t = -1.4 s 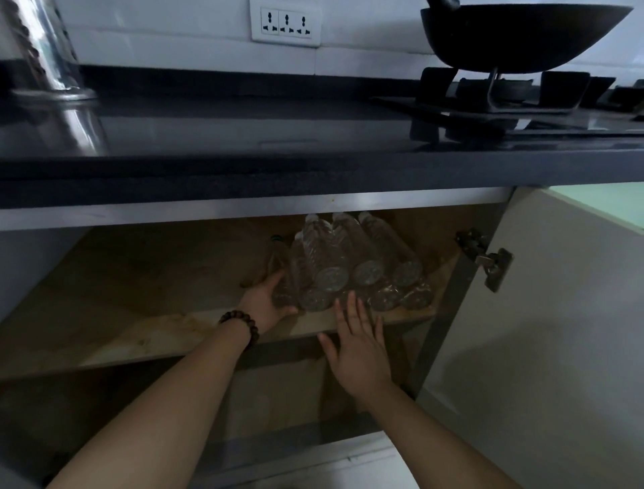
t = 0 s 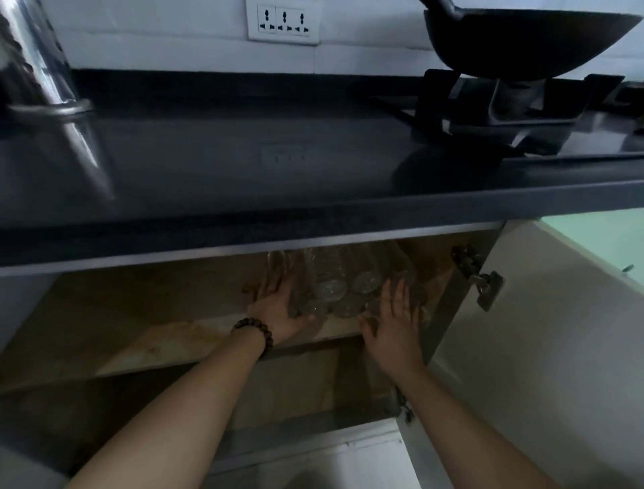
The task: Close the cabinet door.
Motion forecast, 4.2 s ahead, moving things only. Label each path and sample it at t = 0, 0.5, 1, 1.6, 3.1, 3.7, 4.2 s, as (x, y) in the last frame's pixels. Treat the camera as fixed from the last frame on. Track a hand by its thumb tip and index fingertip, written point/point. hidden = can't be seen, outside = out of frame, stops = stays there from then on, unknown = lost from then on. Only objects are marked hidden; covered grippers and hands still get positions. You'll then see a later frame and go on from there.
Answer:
pale green left-hinged cabinet door: hidden outside outside outside (74, 459) (92, 432) (108, 414)
pale green right-hinged cabinet door: (548, 363) (548, 363) (548, 363) (548, 363) (586, 448) (425, 374) (376, 326)
left hand: (319, 311)/(296, 263) (279, 337)/(245, 295) unknown
right hand: (361, 312)/(390, 278) (381, 326)/(400, 288) (427, 383)/(425, 274) unknown

